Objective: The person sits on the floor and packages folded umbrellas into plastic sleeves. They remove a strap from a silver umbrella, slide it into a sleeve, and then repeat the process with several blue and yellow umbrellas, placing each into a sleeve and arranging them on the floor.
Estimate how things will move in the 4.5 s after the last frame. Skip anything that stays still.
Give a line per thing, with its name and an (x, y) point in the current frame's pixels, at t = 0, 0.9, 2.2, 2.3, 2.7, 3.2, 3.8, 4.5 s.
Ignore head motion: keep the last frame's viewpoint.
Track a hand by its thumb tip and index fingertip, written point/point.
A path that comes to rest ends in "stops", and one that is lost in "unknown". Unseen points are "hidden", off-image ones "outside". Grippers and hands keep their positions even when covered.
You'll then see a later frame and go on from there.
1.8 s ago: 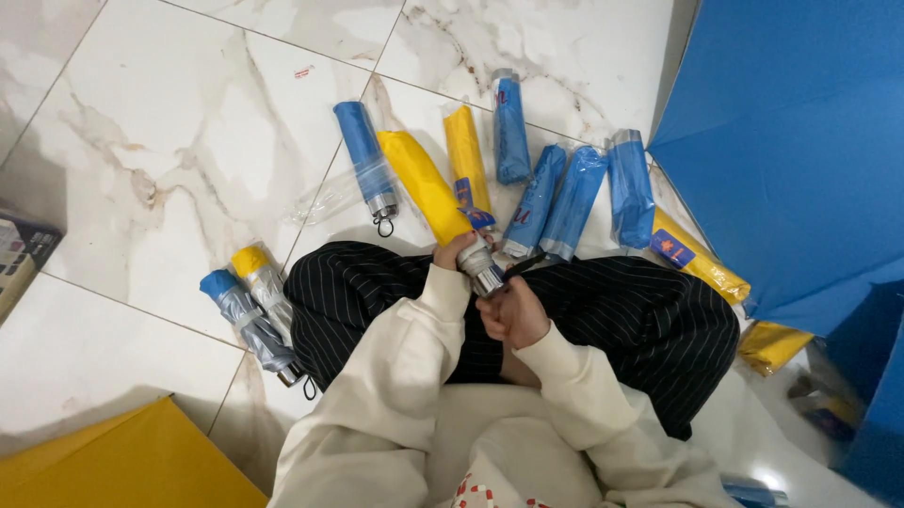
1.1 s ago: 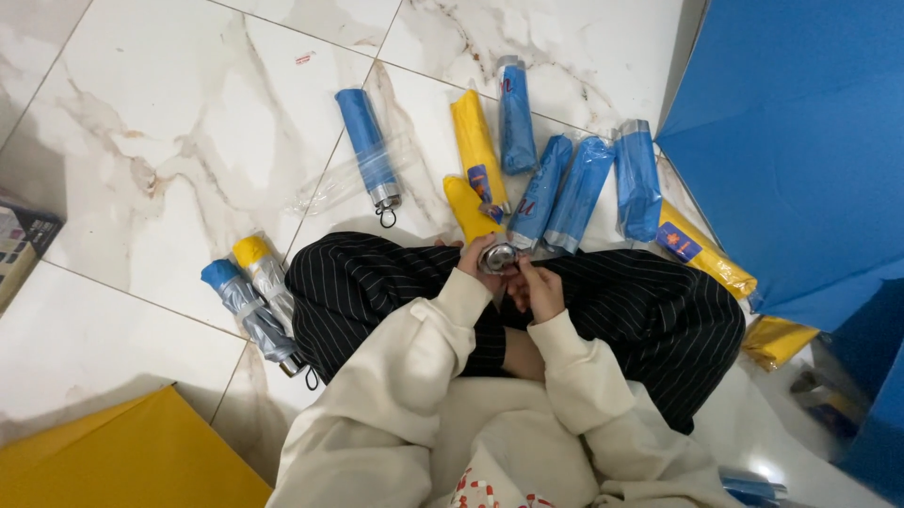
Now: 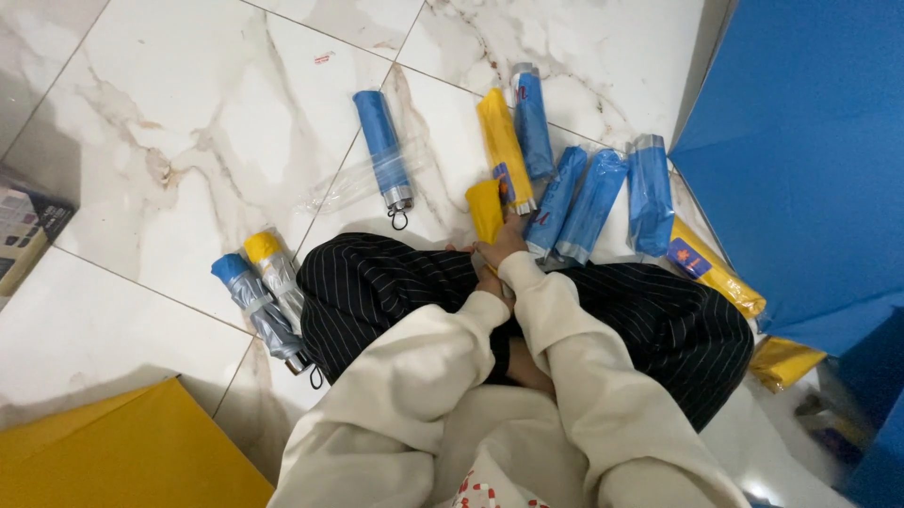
yellow and silver folded umbrella: (490, 229) (523, 238) (546, 266) (540, 264) (531, 253) (505, 239) (502, 232) (475, 235)
yellow fabric umbrella cover: (487, 214) (515, 223) (527, 259) (523, 257) (521, 250) (491, 236) (480, 229) hidden
plain clear plastic sleeve: (367, 178) (353, 186) (437, 212) (438, 212) (438, 215) (511, 224) (506, 225) (470, 231)
left hand: (515, 282)/(490, 266) (409, 186)/(405, 151) (498, 260)/(507, 229) (493, 257)/(502, 226) (507, 262)/(515, 229) (543, 268)/(552, 226) (542, 253)/(526, 206) (461, 218)/(444, 223)
right hand: (474, 240)/(502, 217) (514, 244)/(528, 200) (542, 274)/(519, 239) (539, 277)/(522, 248) (529, 282)/(531, 245) (562, 240)/(567, 217) (536, 236)/(542, 218) (473, 243)/(487, 220)

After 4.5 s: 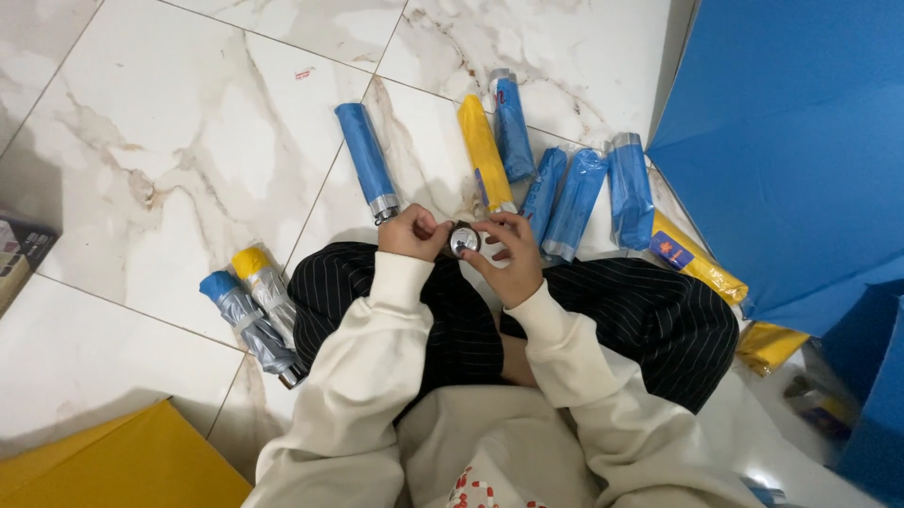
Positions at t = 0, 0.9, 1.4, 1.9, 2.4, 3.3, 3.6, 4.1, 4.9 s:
yellow and silver folded umbrella: (465, 241) (440, 243) (437, 243) (440, 245) (346, 136) (342, 177) stops
yellow fabric umbrella cover: hidden hidden hidden hidden (340, 120) (337, 171) stops
plain clear plastic sleeve: (459, 237) (434, 234) (433, 235) (434, 228) (340, 120) (337, 171) stops
blue fabric umbrella cover: (573, 205) (573, 205) (573, 205) (573, 205) (573, 205) (573, 205) (573, 205) (576, 199) (593, 226)
clear printed plastic sleeve: (573, 205) (573, 205) (573, 205) (573, 205) (573, 205) (573, 205) (573, 205) (575, 199) (400, 165)
left hand: (449, 225)/(434, 230) (422, 233)/(422, 216) (436, 211)/(432, 216) (457, 247)/(450, 226) (376, 205)/(367, 171) (461, 235)/(461, 225) (514, 273)/(514, 265) (524, 269)/(524, 225) (433, 174)/(413, 185)
right hand: (463, 248)/(475, 226) (444, 252)/(456, 215) (441, 253)/(446, 226) (444, 259)/(450, 233) (382, 209)/(371, 168) (618, 250)/(622, 239) (618, 269)/(623, 260) (582, 253)/(584, 228) (645, 265)/(644, 255)

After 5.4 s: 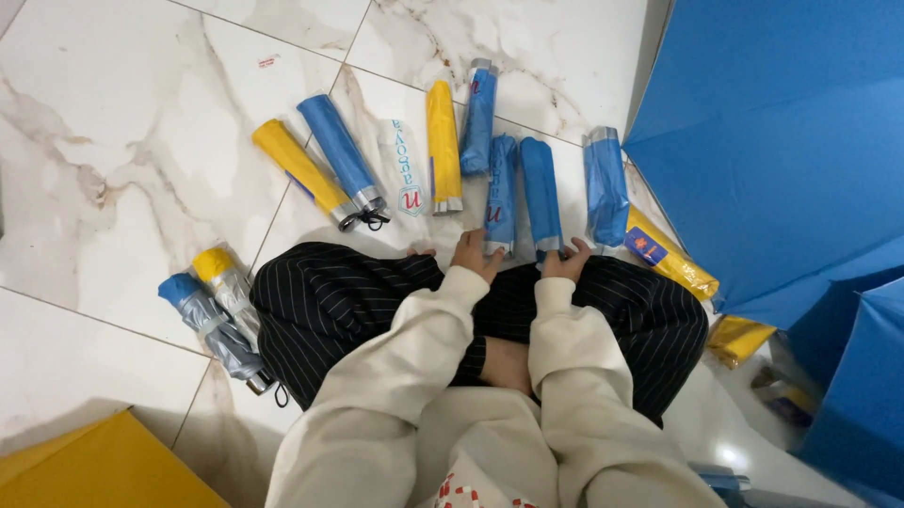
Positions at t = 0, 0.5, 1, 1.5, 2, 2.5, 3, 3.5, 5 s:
blue fabric umbrella cover: (500, 195) (501, 201) (469, 209) (474, 224) (458, 233) (498, 240) (549, 214) (411, 221) (116, 347)
clear printed plastic sleeve: (500, 195) (501, 201) (469, 209) (469, 221) (454, 231) (414, 205) (379, 150) (368, 135) (368, 135)
left hand: (499, 247)/(485, 230) (503, 233)/(486, 223) (508, 250)/(494, 239) (508, 236)/(482, 224) (486, 233)/(457, 235) (457, 206)/(431, 209) (447, 185)/(385, 164) (452, 239)/(422, 219) (158, 335)/(167, 341)
right hand: (553, 253)/(575, 241) (499, 266)/(498, 268) (503, 256)/(507, 255) (524, 268)/(512, 279) (511, 272)/(521, 274) (537, 270)/(539, 275) (596, 256)/(581, 262) (476, 269)/(481, 263) (219, 370)/(240, 312)

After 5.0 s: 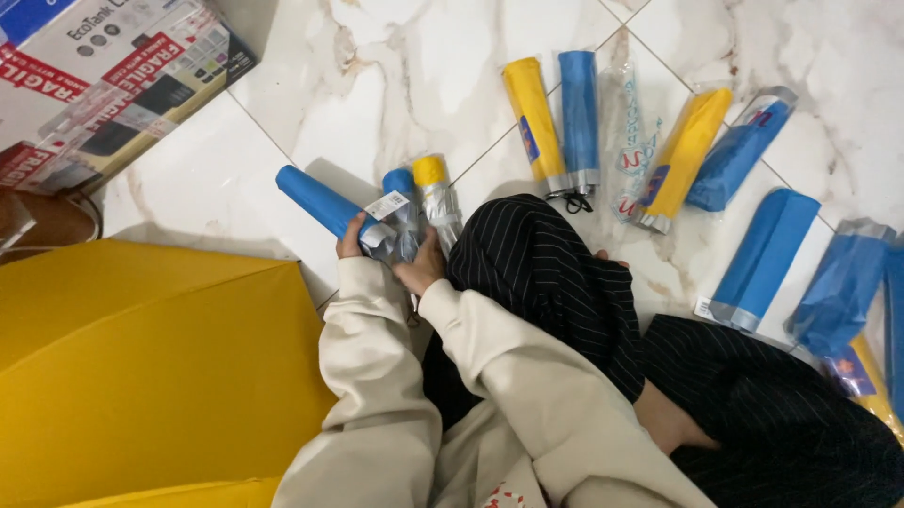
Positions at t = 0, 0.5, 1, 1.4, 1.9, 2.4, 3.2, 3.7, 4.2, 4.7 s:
blue fabric umbrella cover: (335, 210) (451, 129) (705, 217) (703, 211) (749, 223) (690, 208) (696, 232) (689, 212) (701, 263) (705, 232)
blue and silver folded umbrella: (405, 226) (597, 266) (748, 372) (755, 359) (726, 389) (758, 346) (753, 368) (742, 345) (741, 402) (728, 366)
left hand: (362, 214)/(357, 219) (470, 144)/(480, 145) (725, 243)/(728, 246) (727, 262)/(722, 251) (730, 273)/(740, 270) (714, 255)/(691, 231) (682, 254)/(684, 249) (686, 276)/(673, 269) (736, 308)/(718, 301) (759, 324)/(721, 298)
right hand: (397, 270)/(428, 226) (582, 334)/(571, 240) (722, 391)/(738, 358) (725, 374)/(751, 344) (716, 371)/(687, 343) (722, 359)/(761, 336) (731, 366)/(769, 327) (700, 359)/(747, 328) (750, 366)/(698, 375) (713, 365)/(744, 330)

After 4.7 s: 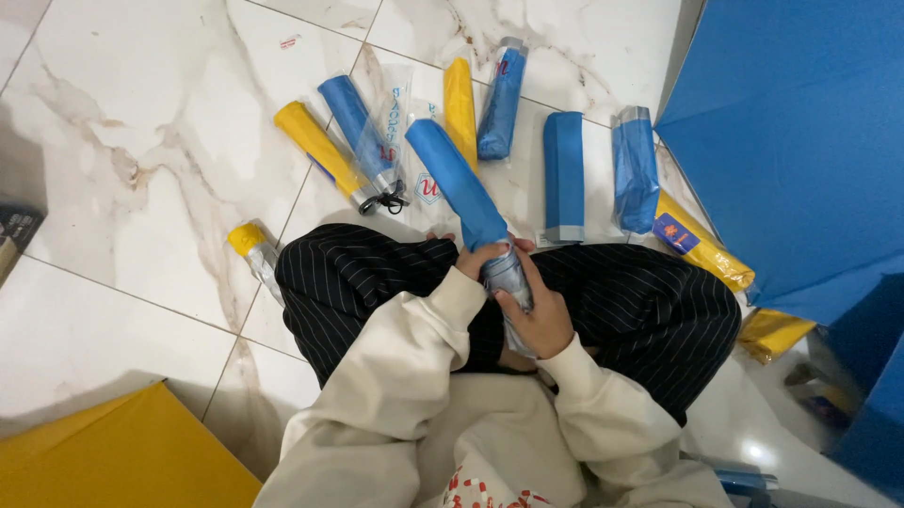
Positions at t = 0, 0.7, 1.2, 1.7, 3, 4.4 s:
blue fabric umbrella cover: (458, 183) (440, 158) (395, 157) (411, 153) (500, 234) (541, 249)
blue and silver folded umbrella: (507, 285) (497, 286) (477, 257) (480, 263) (508, 265) (535, 269)
left hand: (526, 237)/(511, 229) (482, 237)/(495, 223) (469, 217)/(460, 213) (454, 195)/(470, 192) (530, 275)/(517, 275) (542, 296)/(510, 262)
right hand: (498, 290)/(517, 248) (505, 304)/(491, 298) (496, 313)/(521, 263) (527, 312)/(500, 298) (522, 286)/(534, 294) (546, 226)/(542, 232)

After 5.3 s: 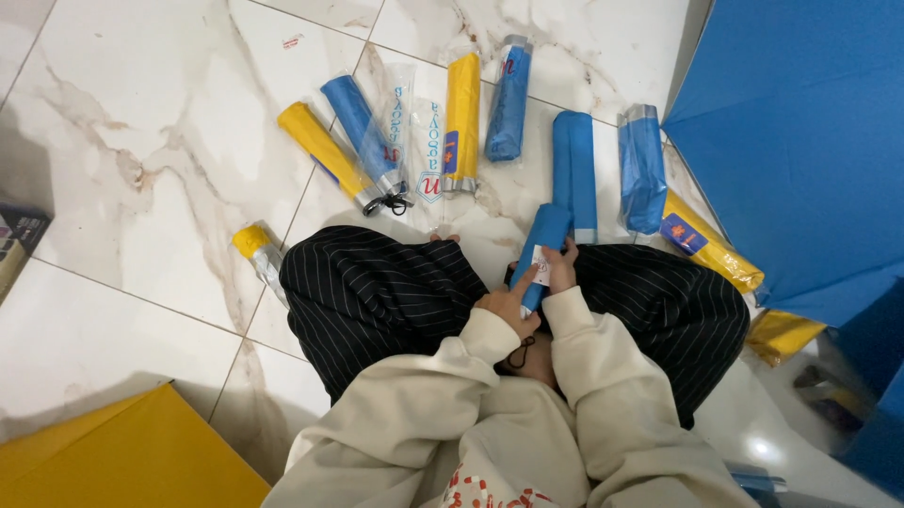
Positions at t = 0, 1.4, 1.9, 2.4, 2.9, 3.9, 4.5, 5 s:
blue fabric umbrella cover: (538, 260) (538, 265) (538, 274) (529, 296) (506, 303) (521, 292) stops
clear printed plastic sleeve: (431, 150) (431, 150) (431, 150) (421, 149) (454, 148) (457, 149) (475, 161) (482, 193)
blue and silver folded umbrella: (534, 271) (537, 277) (538, 287) (533, 306) (512, 311) (525, 302) stops
left hand: (537, 314)/(535, 265) (545, 338)/(535, 272) (450, 214)/(403, 207) (459, 199)/(448, 202) (483, 215)/(485, 203) (490, 217)/(487, 208) (510, 217)/(485, 200) (528, 245)/(500, 229)
right hand: (539, 243)/(566, 238) (513, 252)/(545, 247) (521, 261)/(525, 257) (511, 294)/(515, 256) (484, 317)/(495, 239) (495, 302)/(521, 226) (501, 293)/(529, 241) (499, 291)/(539, 238)

